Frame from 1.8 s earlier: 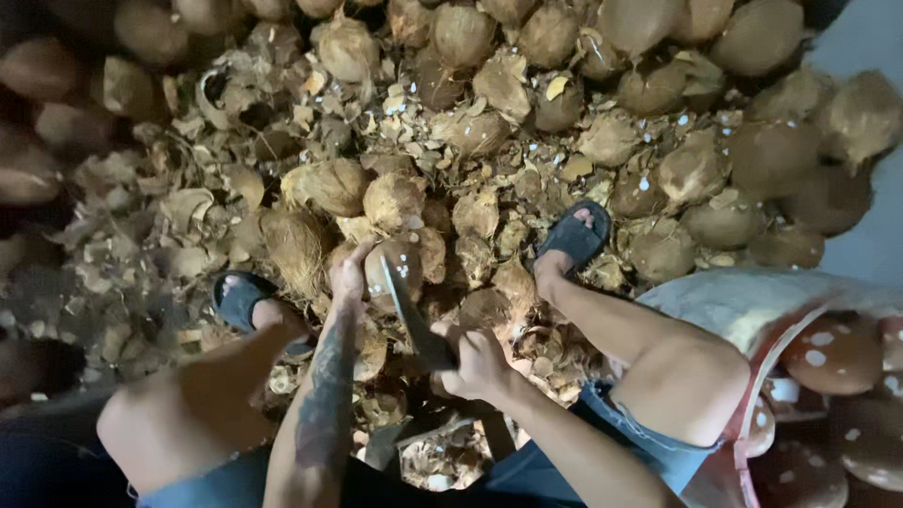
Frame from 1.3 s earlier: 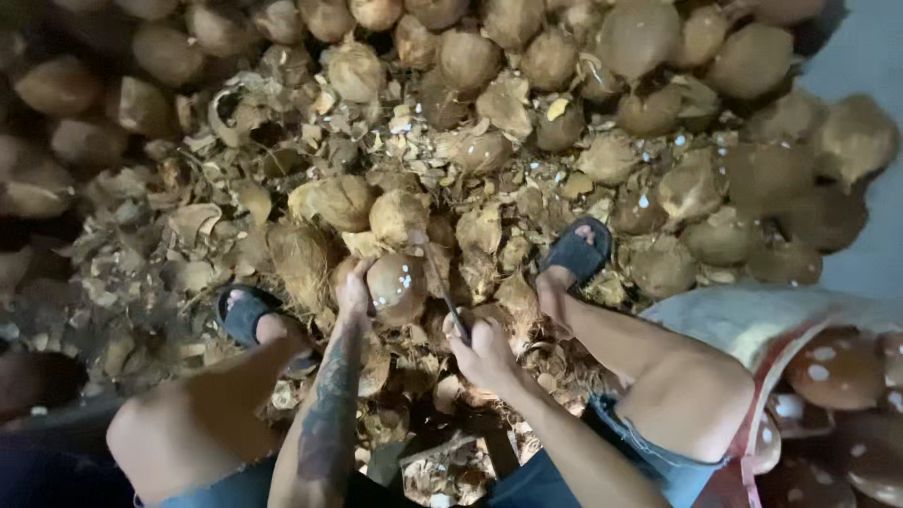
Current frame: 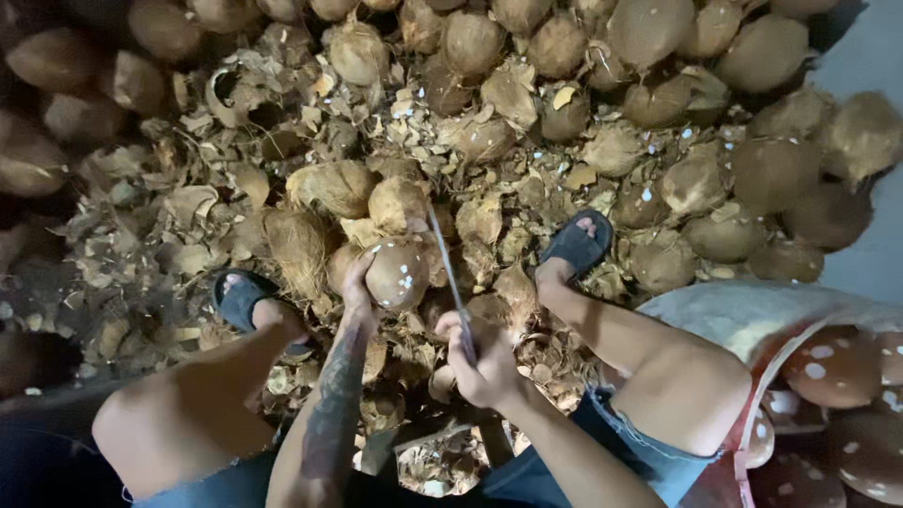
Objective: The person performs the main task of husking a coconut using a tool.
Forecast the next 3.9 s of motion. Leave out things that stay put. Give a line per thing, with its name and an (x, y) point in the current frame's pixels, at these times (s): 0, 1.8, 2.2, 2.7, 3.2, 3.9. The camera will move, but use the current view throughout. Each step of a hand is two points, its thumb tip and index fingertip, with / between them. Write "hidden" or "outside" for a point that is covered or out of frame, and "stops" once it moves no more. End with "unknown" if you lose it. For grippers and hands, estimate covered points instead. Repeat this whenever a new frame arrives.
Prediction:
curved machete with black handle: (454, 289) (436, 295) (465, 283) (457, 312) (465, 322) (440, 298)
left hand: (377, 255)/(379, 253) (381, 240)/(383, 251) (372, 237)/(373, 244) (388, 248)/(374, 251) (378, 247)/(370, 247) (387, 249)/(369, 256)
right hand: (448, 349)/(435, 338) (453, 322)/(451, 331) (458, 336)/(449, 341) (447, 337)/(454, 347) (432, 334)/(444, 357) (436, 330)/(446, 351)

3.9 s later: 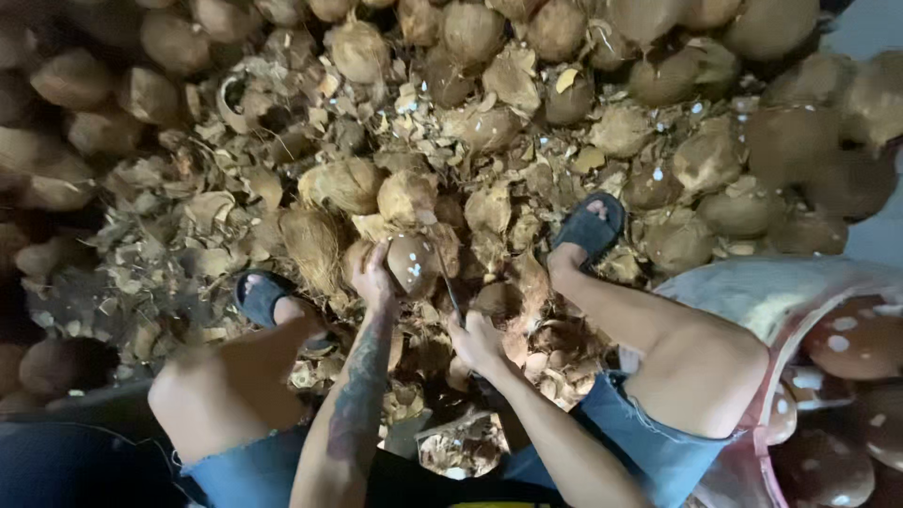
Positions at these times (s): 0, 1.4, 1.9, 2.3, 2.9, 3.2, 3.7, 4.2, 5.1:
curved machete with black handle: (451, 294) (476, 330) (463, 298) (476, 305) (466, 333) (477, 311) (458, 302) (475, 280) (441, 293)
left hand: (397, 246)/(381, 255) (400, 244)/(400, 254) (407, 252)/(394, 245) (394, 238)/(406, 251) (402, 248)/(389, 244) (400, 244)/(400, 243) (401, 245)/(400, 247) (390, 239)/(395, 248) (385, 245)/(389, 250)
right hand: (448, 325)/(460, 346) (458, 350)/(457, 347) (447, 334)/(446, 349) (459, 344)/(451, 327) (455, 362)/(449, 333) (473, 334)/(485, 343) (463, 332)/(478, 340) (470, 344)/(460, 334) (456, 339)/(448, 340)

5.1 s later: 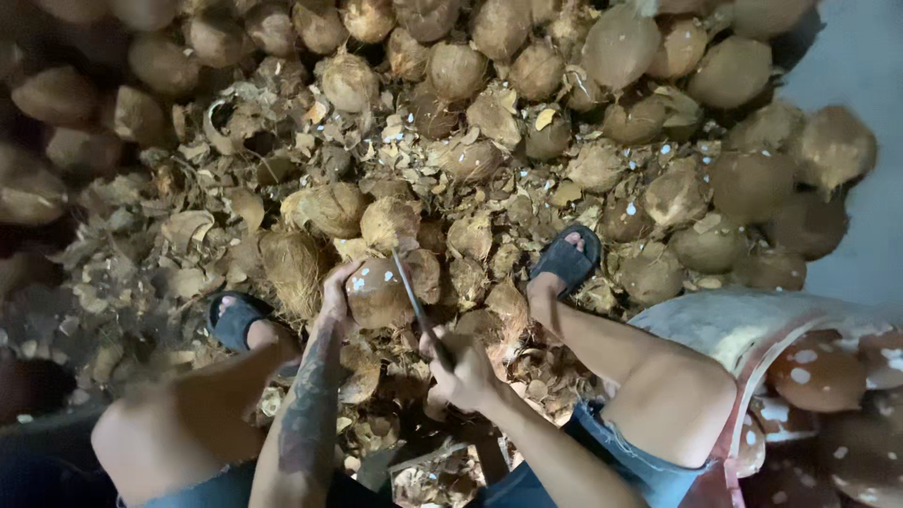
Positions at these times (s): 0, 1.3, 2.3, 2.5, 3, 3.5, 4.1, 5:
curved machete with black handle: (420, 313) (420, 312) (424, 314) (433, 308) (445, 309) (469, 288) (451, 293) (457, 334)
left hand: (366, 263)/(369, 268) (362, 257)/(373, 265) (347, 259)/(365, 265) (335, 270)/(354, 273) (351, 277)/(370, 277) (378, 285)/(355, 272) (363, 274)/(364, 276) (352, 282)/(355, 285)
right hand: (433, 360)/(425, 361) (438, 354)/(438, 345) (425, 340)/(435, 343) (443, 343)/(454, 346) (433, 344)/(439, 344) (454, 344)/(444, 336) (437, 355)/(429, 345) (434, 359)/(443, 373)

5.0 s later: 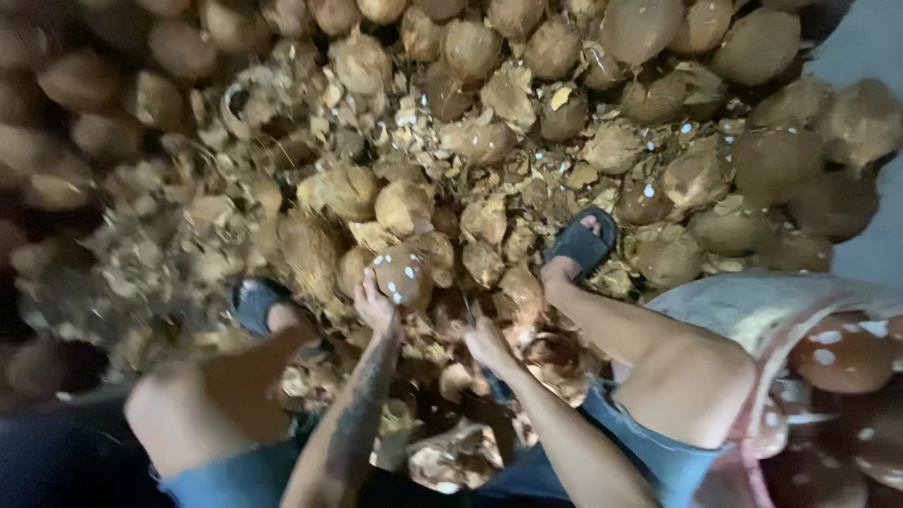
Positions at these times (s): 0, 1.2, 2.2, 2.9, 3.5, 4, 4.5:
brown coconut with white patches: (401, 279) (401, 273) (404, 269) (423, 272) (415, 267) (420, 260) (419, 271)
curved machete with black handle: (471, 316) (455, 308) (449, 318) (452, 319) (457, 309) (451, 302) (456, 319)
left hand: (366, 268)/(369, 271) (370, 261)/(364, 261) (380, 252)/(372, 248) (402, 250)/(388, 247) (382, 248)/(382, 253) stops
right hand: (449, 341)/(459, 354) (449, 364)/(453, 381) (448, 359)/(449, 366) (444, 360)/(447, 370) (455, 369)/(464, 386) (451, 365)/(459, 368) (456, 364)/(467, 368)

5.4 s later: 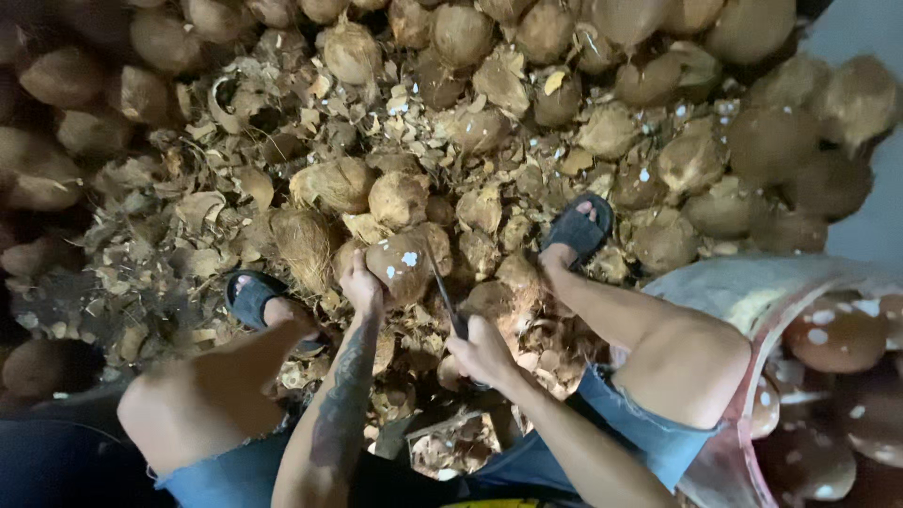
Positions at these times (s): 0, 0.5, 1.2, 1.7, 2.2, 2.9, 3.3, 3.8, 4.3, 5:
brown coconut with white patches: (398, 270) (399, 269) (399, 273) (401, 264) (398, 267) (395, 262) (385, 275) (371, 312) (366, 327) (374, 353)
curved machete with black handle: (446, 299) (450, 311) (477, 287) (511, 309) (460, 295) (442, 307) (441, 329) (429, 409) (452, 375) (479, 374)
left hand: (367, 248)/(374, 256) (367, 243)/(368, 253) (379, 251)/(372, 251) (383, 238)/(377, 236) (379, 235)/(376, 243) (385, 241)/(384, 246) (339, 259)/(377, 255) (331, 299)/(375, 296) (330, 316)/(358, 307) (350, 336)/(366, 316)
right hand: (452, 355)/(459, 366) (449, 357)/(460, 357) (467, 326)/(467, 327) (473, 357)/(480, 358) (455, 356)/(462, 368) (448, 357)/(451, 364) (471, 391)/(483, 393) (455, 503)/(467, 501) (454, 420)/(469, 422) (484, 427)/(504, 435)

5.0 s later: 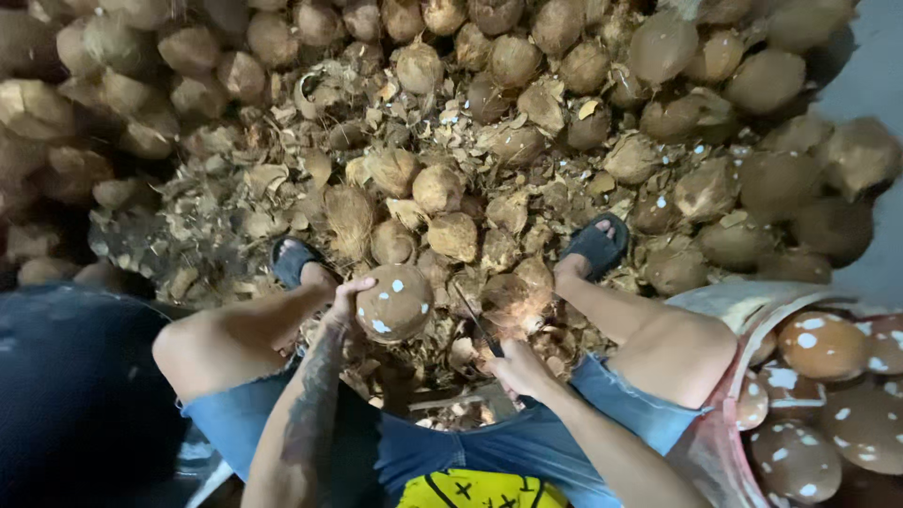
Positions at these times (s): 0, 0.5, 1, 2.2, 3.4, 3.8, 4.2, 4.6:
brown coconut with white patches: (392, 302) (390, 289) (390, 286) (390, 279) (402, 289) (401, 287) stops
curved machete with black handle: (483, 329) (467, 325) (452, 315) (446, 319) (459, 322) (471, 316) (458, 320) (543, 344)
left hand: (376, 279)/(389, 271) (374, 284)/(394, 260) (378, 282)/(394, 256) (362, 267)/(386, 265) (388, 273)/(405, 269) (384, 275)/(403, 257) (383, 267)/(394, 269) (375, 267)/(398, 273)
right hand: (481, 375)/(498, 385) (477, 370)/(484, 376) (487, 357)/(487, 378) (460, 379)/(461, 382) (484, 360)/(483, 383) (461, 403)/(465, 405) (458, 379)/(468, 369) (478, 384)/(490, 393)

